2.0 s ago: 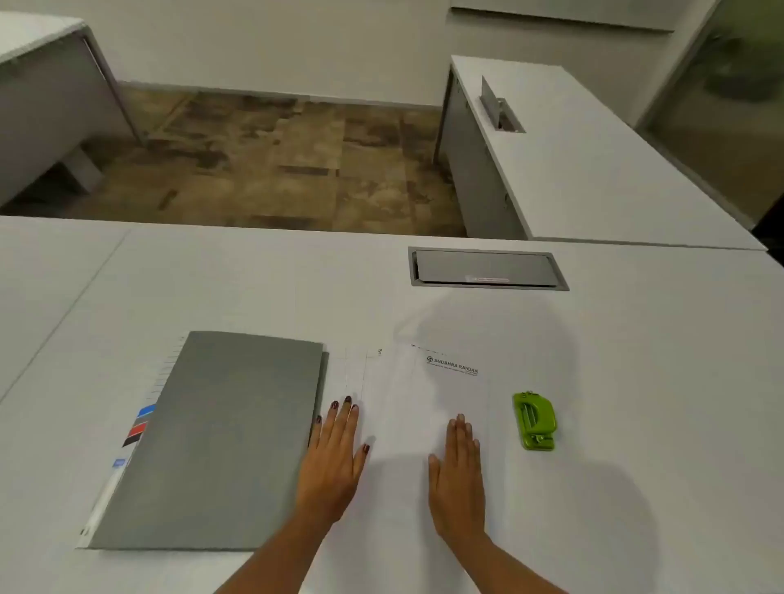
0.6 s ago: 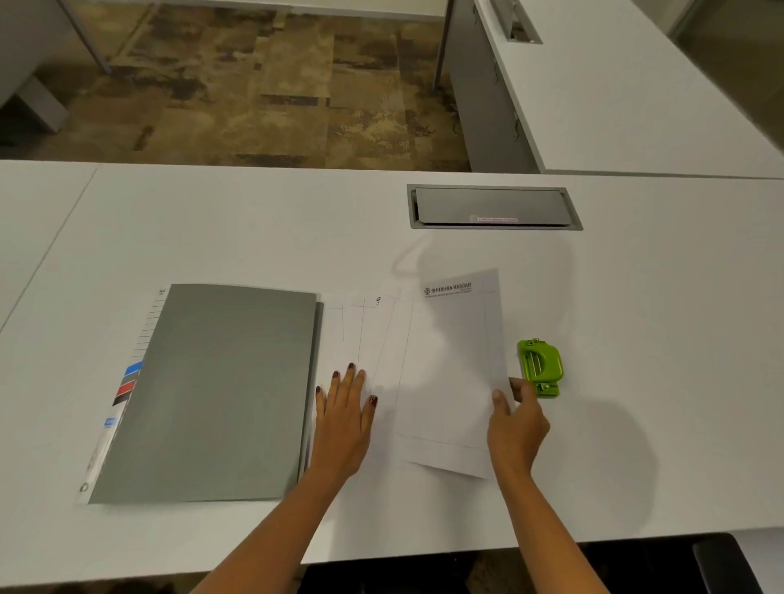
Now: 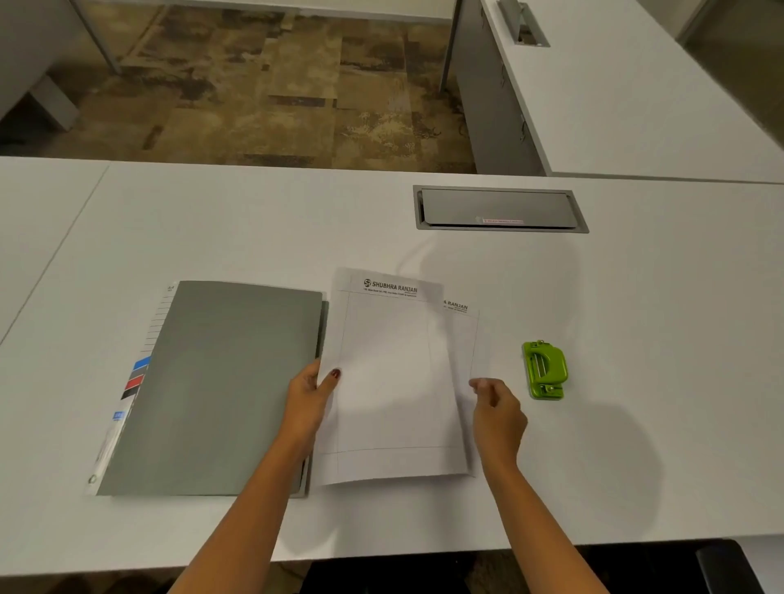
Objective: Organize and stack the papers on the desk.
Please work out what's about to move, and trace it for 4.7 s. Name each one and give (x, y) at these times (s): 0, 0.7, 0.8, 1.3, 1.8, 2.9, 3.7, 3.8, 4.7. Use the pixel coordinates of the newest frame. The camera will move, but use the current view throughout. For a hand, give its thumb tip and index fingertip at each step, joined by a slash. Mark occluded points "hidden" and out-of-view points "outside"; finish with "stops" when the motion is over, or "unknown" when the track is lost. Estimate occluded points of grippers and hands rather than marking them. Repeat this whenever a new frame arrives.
stack of white letterhead papers: (390, 377) (353, 387) (351, 388) (346, 391) (345, 396) (341, 388) (336, 391) (337, 390) (343, 398)
white letterhead sheet: (463, 367) (439, 377) (440, 377) (463, 318) (354, 379) hidden hidden hidden hidden
white letterhead sheet: hidden hidden hidden (401, 374) (401, 374) (400, 384) (405, 396) (408, 395) (309, 423)
left hand: (338, 372)/(338, 356) (299, 386)/(301, 370) (297, 386)/(298, 371) (288, 377)/(297, 368) (273, 371)/(286, 374) (280, 392)/(283, 370) (276, 396)/(279, 375) (276, 396)/(279, 375) (259, 378)/(272, 381)
right hand: (486, 384)/(475, 381) (445, 402)/(486, 401) (454, 401)/(485, 394) (514, 334)/(515, 329) (421, 377)/(423, 368) (426, 406)/(478, 403) (486, 388)/(486, 389) (490, 383)/(488, 383) (422, 380)/(418, 375)

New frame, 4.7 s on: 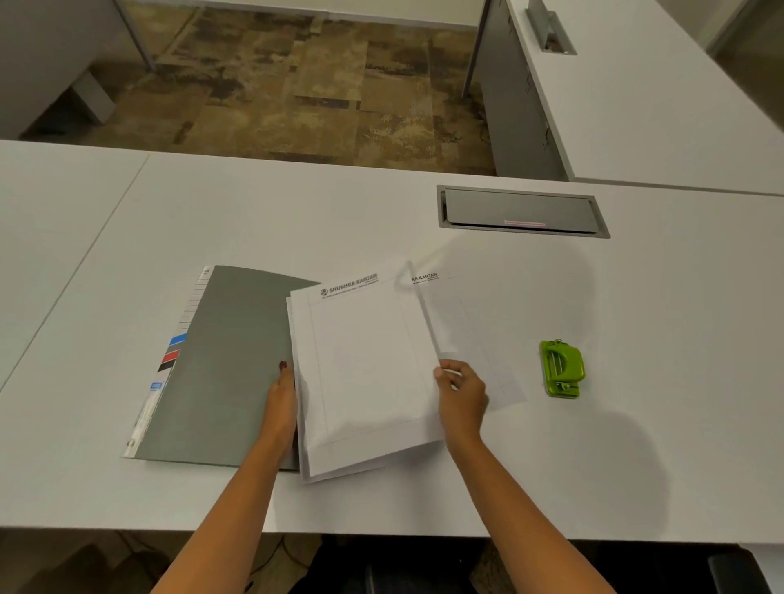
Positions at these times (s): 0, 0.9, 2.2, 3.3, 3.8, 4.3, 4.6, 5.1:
stack of white letterhead papers: (363, 385) (362, 384) (355, 393) (411, 307) (429, 319) (432, 319) (433, 325) (417, 288)
white letterhead sheet: (466, 337) (445, 346) (381, 368) hidden hidden hidden hidden hidden
left hand: (286, 359)/(296, 364) (308, 379)/(310, 367) (293, 364)/(297, 366) (353, 332)/(354, 306) (366, 311)/(366, 290) (369, 311)/(368, 291) (373, 322)/(369, 301) (367, 316)/(364, 309)
right hand: (442, 369)/(438, 364) (471, 381)/(521, 379) (445, 394)/(447, 391) (467, 332)/(471, 320) (480, 338)/(496, 320) (487, 337)/(498, 324) (475, 349)/(490, 334) (466, 362)/(474, 353)

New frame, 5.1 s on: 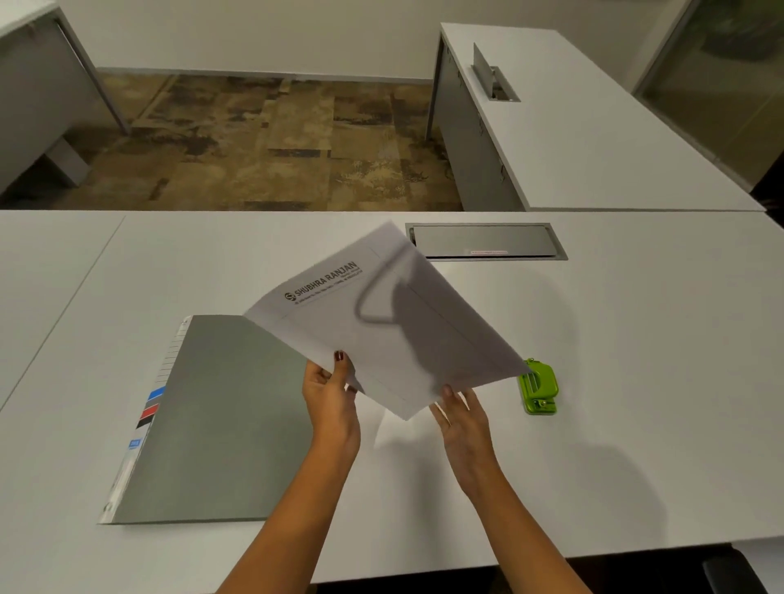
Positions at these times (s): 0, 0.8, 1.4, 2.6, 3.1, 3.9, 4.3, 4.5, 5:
stack of white letterhead papers: (390, 321) (409, 345) (411, 368) (441, 357) (422, 350) (408, 350) (411, 364) (419, 367) (426, 341)
left hand: (344, 352)/(340, 345) (313, 361)/(313, 340) (330, 372)/(328, 356) (340, 372)/(298, 348) (349, 354)/(346, 345) (338, 350)/(346, 343) (347, 328)/(369, 325) (350, 327)/(359, 301) (324, 349)/(327, 334)
right hand: (442, 388)/(451, 378) (494, 371)/(493, 365) (483, 388)/(492, 369) (469, 364)/(471, 365) (461, 356)/(466, 345) (483, 352)/(533, 319) (467, 332)/(470, 328) (479, 334)/(476, 338) (502, 352)/(505, 341)

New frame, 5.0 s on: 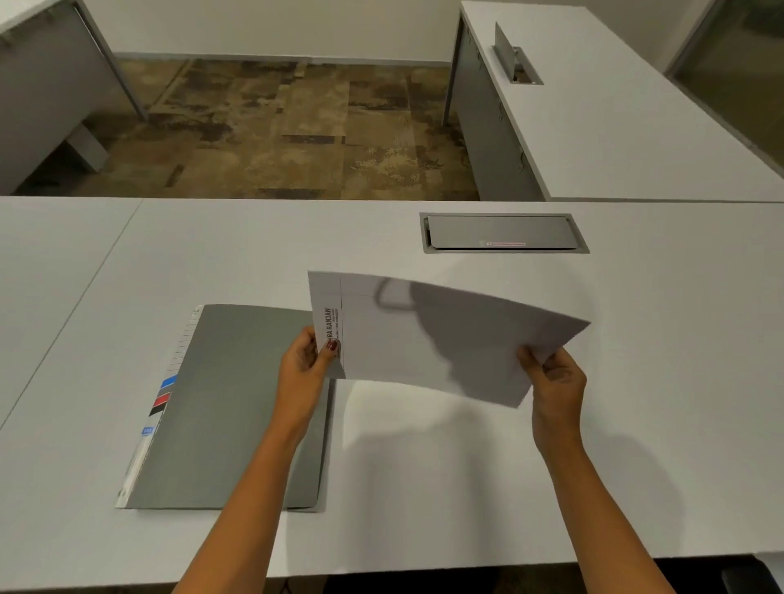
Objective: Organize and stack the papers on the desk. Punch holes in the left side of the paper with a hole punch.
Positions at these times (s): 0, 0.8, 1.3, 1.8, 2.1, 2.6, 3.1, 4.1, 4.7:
green hole punch: (554, 383) (550, 378) (551, 384) (542, 400) (494, 410) (472, 404) (474, 404) (463, 404) (466, 396)
stack of white letterhead papers: (439, 338) (414, 370) (404, 374) (403, 361) (404, 354) (403, 353) (401, 352) (406, 347) (405, 345)
left hand: (334, 344)/(337, 328) (345, 372)/(350, 370) (340, 388)/(339, 383) (343, 380)/(342, 376) (346, 377)/(347, 382) (345, 381)/(347, 385) (341, 383)/(344, 382) (344, 381)/(348, 381) (345, 379)/(347, 376)
right hand: (519, 351)/(521, 339) (554, 380)/(558, 356) (550, 384)/(571, 387) (521, 389)/(548, 394) (489, 413)/(491, 404) (465, 404)/(466, 391) (468, 402)/(467, 385) (463, 398)/(459, 384) (468, 393)/(460, 377)

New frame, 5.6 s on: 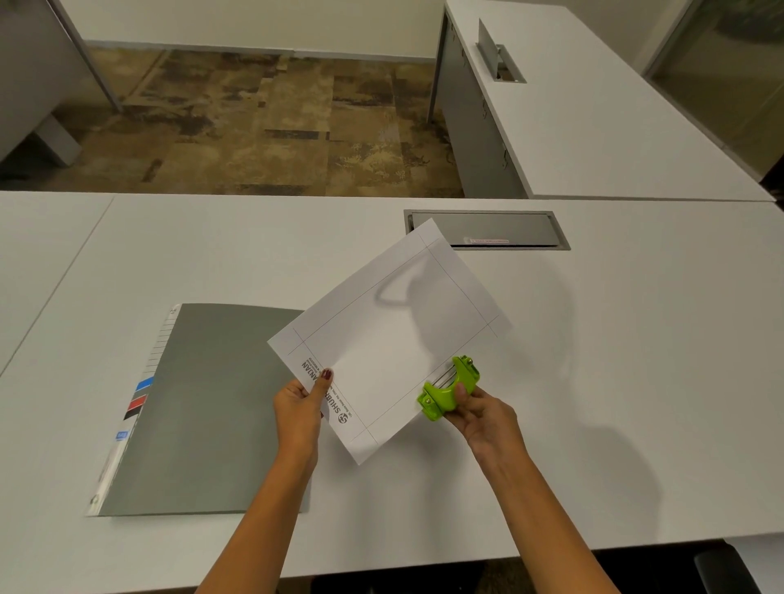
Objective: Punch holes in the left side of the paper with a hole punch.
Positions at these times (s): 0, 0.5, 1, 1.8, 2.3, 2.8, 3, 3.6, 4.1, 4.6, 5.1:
green hole punch: (448, 388) (450, 395) (461, 397) (525, 411) stops
stack of white letterhead papers: (390, 340) (392, 345) (384, 347) (359, 345) (370, 349) (399, 387) (403, 382) (434, 379) (424, 396) (423, 406) (425, 406)
left hand: (329, 374)/(331, 374) (329, 375)/(331, 378) (324, 378)/(326, 381) (305, 382)/(305, 379) (310, 378)/(310, 376) (340, 339)/(337, 348) (344, 333)/(336, 343) (339, 371)/(355, 370) (355, 388)/(360, 385) (359, 395)/(359, 388) (349, 400)/(352, 395)
right hand: (452, 389)/(446, 378) (450, 402)/(450, 389) (471, 392)/(462, 385) (520, 399)/(528, 402) (530, 389)/(539, 368) (446, 338)/(449, 307) (450, 347)/(446, 345) (483, 377)/(483, 369) (478, 388)/(489, 383) (479, 403)/(482, 392) (500, 399)/(493, 390)

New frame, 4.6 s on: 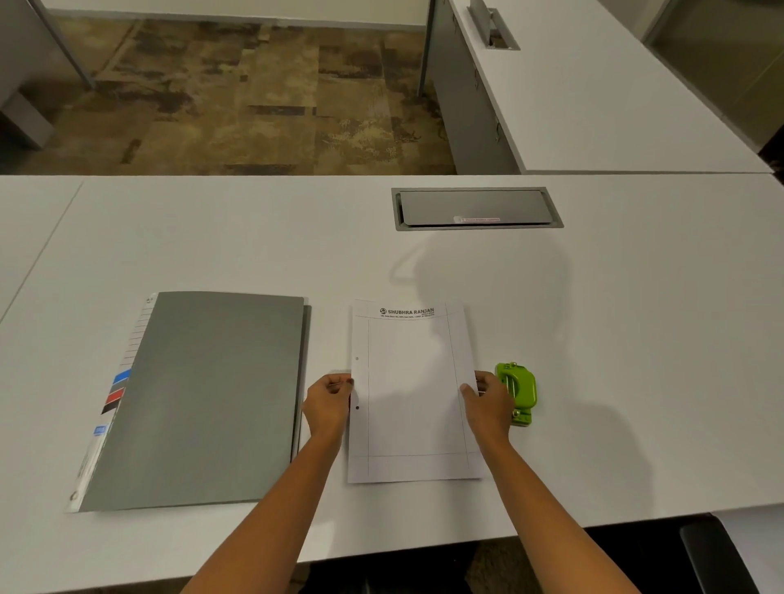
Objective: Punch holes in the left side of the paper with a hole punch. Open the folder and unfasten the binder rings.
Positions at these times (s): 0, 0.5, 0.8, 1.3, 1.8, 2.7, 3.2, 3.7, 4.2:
grey ring binder folder: (196, 397) (196, 397) (196, 397) (200, 402) (201, 404) (159, 405) (141, 423) (143, 421) (142, 409)
left hand: (346, 382)/(347, 375) (336, 388)/(338, 382) (316, 403)/(319, 387) (195, 506)/(233, 433) (222, 500)/(218, 443) (32, 524)/(52, 493) (24, 550)/(110, 544) (103, 491)/(78, 464) (161, 432)/(160, 414)
right hand: (468, 388)/(472, 376) (489, 383)/(483, 374) (394, 401)/(387, 391) (310, 435)/(299, 425) (305, 439)/(286, 429) (264, 452)/(228, 436) (272, 451)/(235, 437) (271, 454)/(241, 442) (269, 453)/(239, 444)

